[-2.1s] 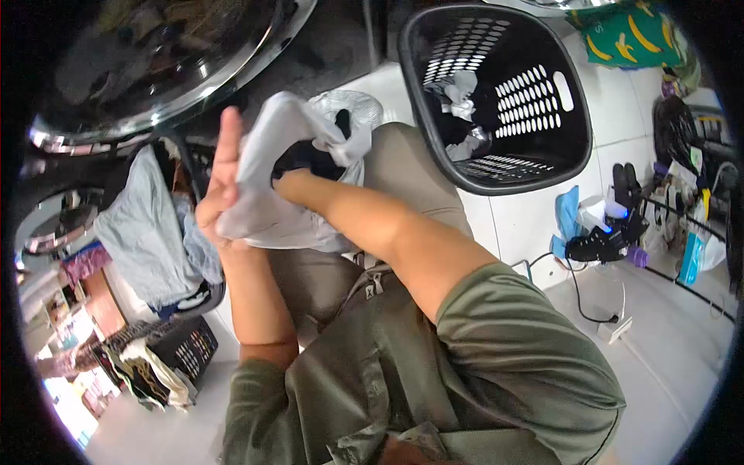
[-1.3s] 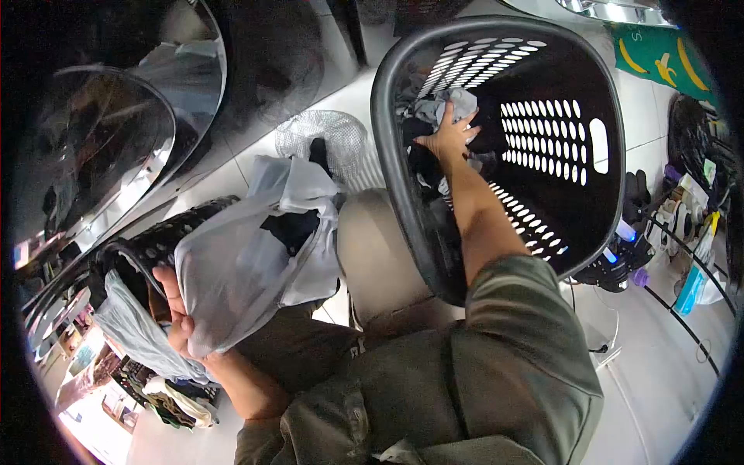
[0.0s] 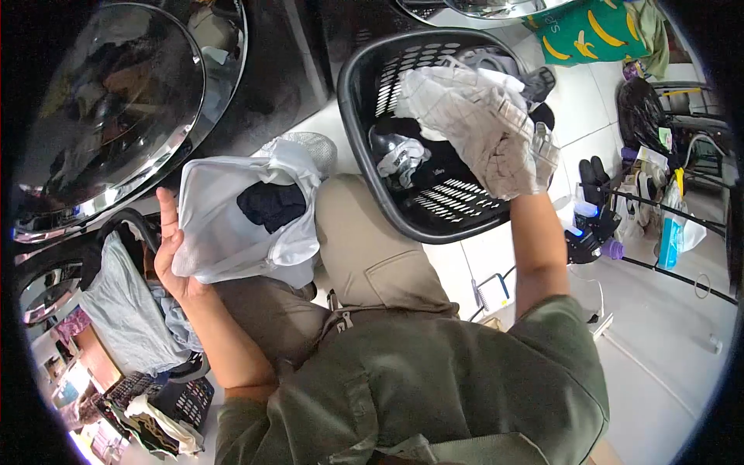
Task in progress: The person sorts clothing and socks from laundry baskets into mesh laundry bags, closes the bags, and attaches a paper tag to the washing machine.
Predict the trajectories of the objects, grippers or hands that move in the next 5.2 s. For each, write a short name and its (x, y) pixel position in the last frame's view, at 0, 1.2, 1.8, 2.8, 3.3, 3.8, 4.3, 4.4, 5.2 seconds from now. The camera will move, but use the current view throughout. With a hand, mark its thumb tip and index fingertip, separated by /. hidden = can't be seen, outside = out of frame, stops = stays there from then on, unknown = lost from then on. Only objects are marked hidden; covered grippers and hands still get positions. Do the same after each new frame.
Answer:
white fine-mesh zip laundry bag: (244, 223) (304, 276) (306, 291) (306, 291) (306, 291) (306, 291) (306, 291) (306, 291) (297, 286)
light grey checked shorts: (482, 126) (412, 174) (245, 260) (194, 379) (210, 368) (197, 374) (126, 330) (136, 307) (136, 307)
left hand: (178, 242)/(166, 189) (319, 343)/(320, 322) (91, 323)/(81, 286) (131, 447)/(117, 425) (183, 412)/(179, 382) (176, 443)/(148, 422) (153, 412)/(134, 408) (163, 385)/(141, 376) (271, 296)/(263, 288)
right hand: (487, 108)/(473, 107) (417, 163)/(421, 164) unknown

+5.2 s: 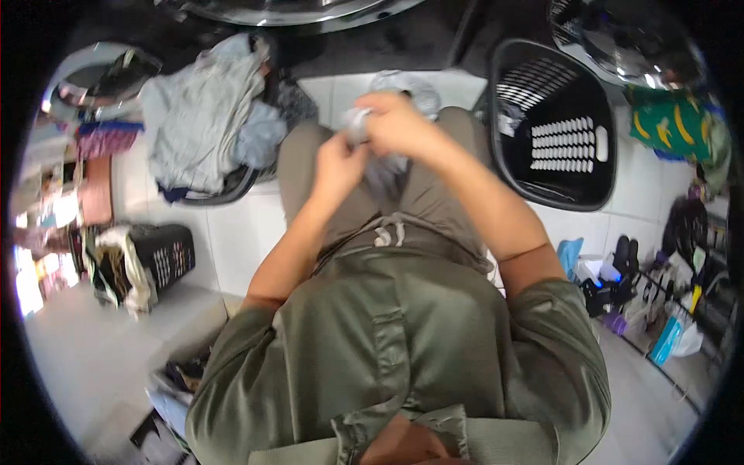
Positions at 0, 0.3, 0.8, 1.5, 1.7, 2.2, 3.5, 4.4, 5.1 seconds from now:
white fine-mesh zip laundry bag: (380, 163) (394, 118) (354, 169) (359, 160) (357, 165) (364, 169) (370, 175) (380, 184) (380, 184)
white coarse-mesh drawstring bag: (407, 91) (407, 91) (407, 91) (407, 91) (407, 91) (407, 91) (407, 91) (401, 94) (426, 140)
grey underwear with lettered waistband: hidden (506, 113) (506, 113) (506, 113) (503, 108) (574, 124) hidden hidden hidden
black sock: (401, 105) (401, 105) (401, 105) (401, 105) (401, 105) (401, 105) (401, 105) (406, 91) (473, 97)
bunch of black and white socks: hidden hidden (522, 136) (536, 121) (514, 129) stops
left hand: (365, 147)/(358, 140) (356, 143)/(349, 131) (313, 154)/(313, 150) (323, 135)/(326, 136) (324, 142)/(327, 142) (330, 147)/(342, 147) (369, 223)/(366, 214) (402, 77)/(396, 88) (398, 107)/(392, 91)
right hand: (363, 119)/(352, 114) (345, 128)/(352, 126) (521, 83)/(526, 83) (560, 127)/(555, 115) (505, 121)/(510, 115) (627, 130)/(615, 115) (521, 120)/(508, 120) (424, 100)/(428, 87) (479, 100)/(478, 90)

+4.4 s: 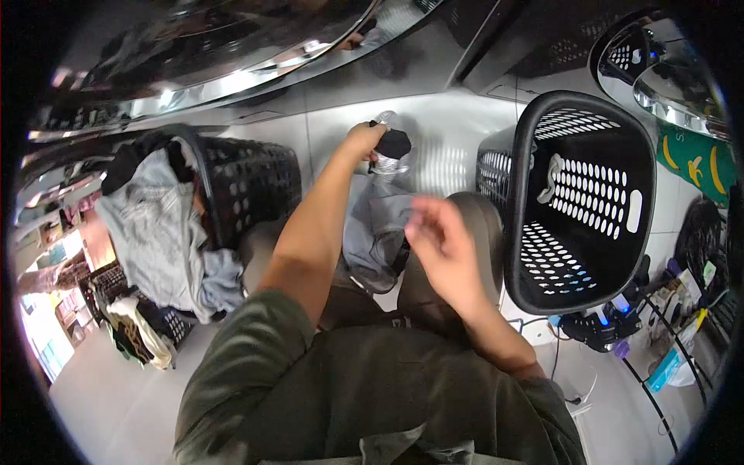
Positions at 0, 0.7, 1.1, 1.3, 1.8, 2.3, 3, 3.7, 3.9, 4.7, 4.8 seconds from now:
white coarse-mesh drawstring bag: (387, 149) (407, 336) (434, 369) (429, 374) (461, 382) (402, 248) (375, 214) (389, 344) (385, 416) (359, 416) (363, 415)
black sock: (393, 143) (472, 293) (570, 294) (524, 344) (407, 360) hidden hidden hidden hidden hidden hidden
bunch of black and white socks: (529, 196) (529, 196) (529, 196) (529, 196) (529, 196) (529, 196) (533, 169) (614, 439) outside (344, 348) (359, 397)
left hand: (385, 127)/(380, 140) (369, 297)/(357, 281) (311, 358)/(343, 360) (341, 366)/(356, 346) (393, 397)/(421, 380) (356, 302)/(317, 222) (340, 287)/(301, 207) (375, 366)/(321, 303) (380, 417)/(295, 381) (349, 444)/(320, 389) (366, 449)/(354, 407)
right hand: (409, 233)/(415, 204) (479, 304)/(481, 289) (582, 320)/(568, 294) (536, 363)/(539, 345) (423, 367)/(419, 351) (550, 167)/(567, 145) (529, 169)/(526, 161) (644, 378)/(690, 291) (545, 445)/(558, 457) (339, 378)/(317, 347) (340, 345)/(332, 307)

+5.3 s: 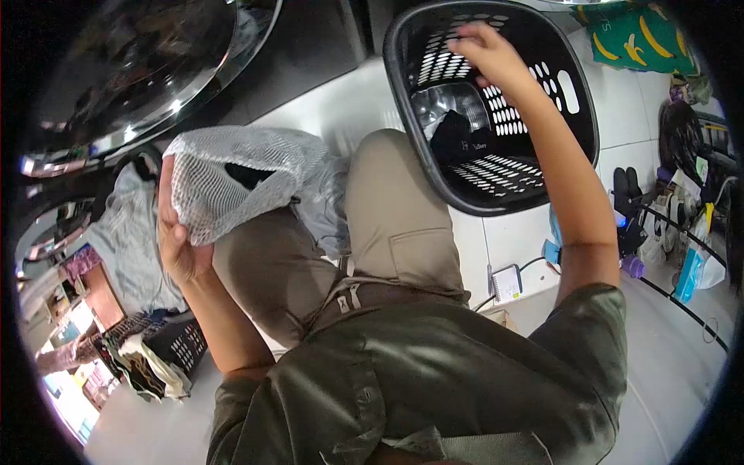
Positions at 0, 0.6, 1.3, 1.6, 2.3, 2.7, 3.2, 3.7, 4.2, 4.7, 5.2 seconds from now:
white coarse-mesh drawstring bag: (244, 180) (266, 140) (233, 216) (219, 283) (291, 194) (279, 192) (154, 415) outside (250, 464) (229, 457) (219, 451)
bunch of black and white socks: (246, 176) (248, 189) (251, 209) (242, 254) hidden hidden hidden hidden hidden hidden hidden
bunch of black, grey and white socks: (457, 137) (453, 131) (484, 144) (370, 211) (271, 258) (227, 272) (135, 304) (294, 373) hidden hidden hidden
left hand: (180, 229)/(176, 161) (198, 171)/(200, 138) (182, 278)/(180, 175) (197, 336)/(180, 214) (280, 338)/(237, 245) (306, 308)/(258, 223) (91, 322)/(62, 268) (238, 442)/(212, 419) outside outside outside
right hand: (448, 49)/(460, 34) (435, 127)/(457, 128) (508, 120)/(482, 97) (396, 228)/(358, 170) (250, 189)/(260, 166) (241, 156)/(241, 138) (198, 312)/(212, 257) (412, 426)/(382, 429) outside outside outside

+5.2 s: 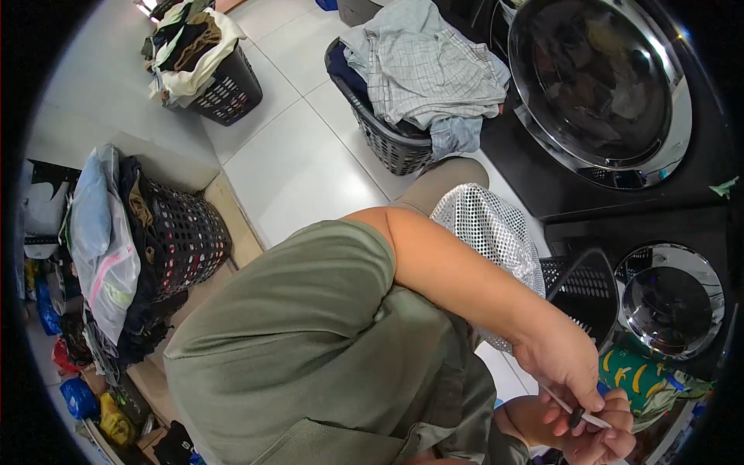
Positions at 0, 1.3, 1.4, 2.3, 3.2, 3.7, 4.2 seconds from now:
white fine-mesh zip laundry bag: hidden hidden hidden (481, 229) (634, 355) (521, 274) (579, 274)
white coarse-mesh drawstring bag: (488, 238) (526, 226) (539, 156) (414, 64) (439, 69) stops
left hand: (599, 408)/(571, 432) (539, 180)/(556, 167) (542, 100)/(564, 69) (431, 52)/(426, 27) (534, 185)/(557, 174) (458, 172)/(464, 169) (513, 126)/(521, 124)
right hand: (605, 445)/(620, 428) (646, 371)/(658, 342) (637, 352)/(645, 325) (469, 231)/(473, 229) (691, 321)/(702, 301) (621, 280)/(627, 275) (648, 289)/(653, 277)

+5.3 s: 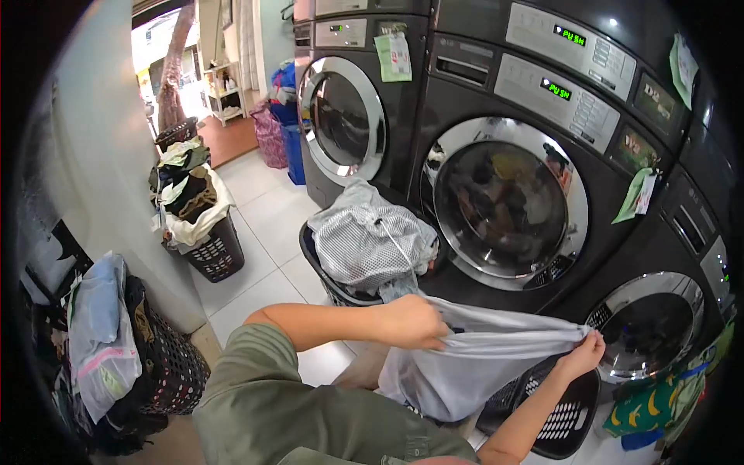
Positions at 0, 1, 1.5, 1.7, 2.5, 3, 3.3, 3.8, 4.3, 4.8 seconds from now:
white fine-mesh zip laundry bag: (459, 355) (452, 356) (472, 364) (476, 365) (420, 346) (411, 338) (416, 331) (447, 211) (365, 224) (372, 247)
left hand: (441, 347)/(430, 333) (443, 330)/(442, 330) (459, 336)/(459, 336) (470, 344)/(466, 343) (392, 348)/(386, 306) (393, 320)/(390, 307) (346, 318)/(342, 302) (379, 252)/(388, 232) (336, 181)/(331, 188) (379, 237)/(371, 218)
right hand: (590, 332)/(594, 330) (444, 347)/(460, 326) (468, 346)/(471, 342) (472, 349)/(474, 352) (453, 357)/(463, 350) (456, 350)/(441, 352) (498, 327)/(492, 321) (530, 189)/(512, 171) (430, 163)/(445, 174) (376, 225)/(390, 213)

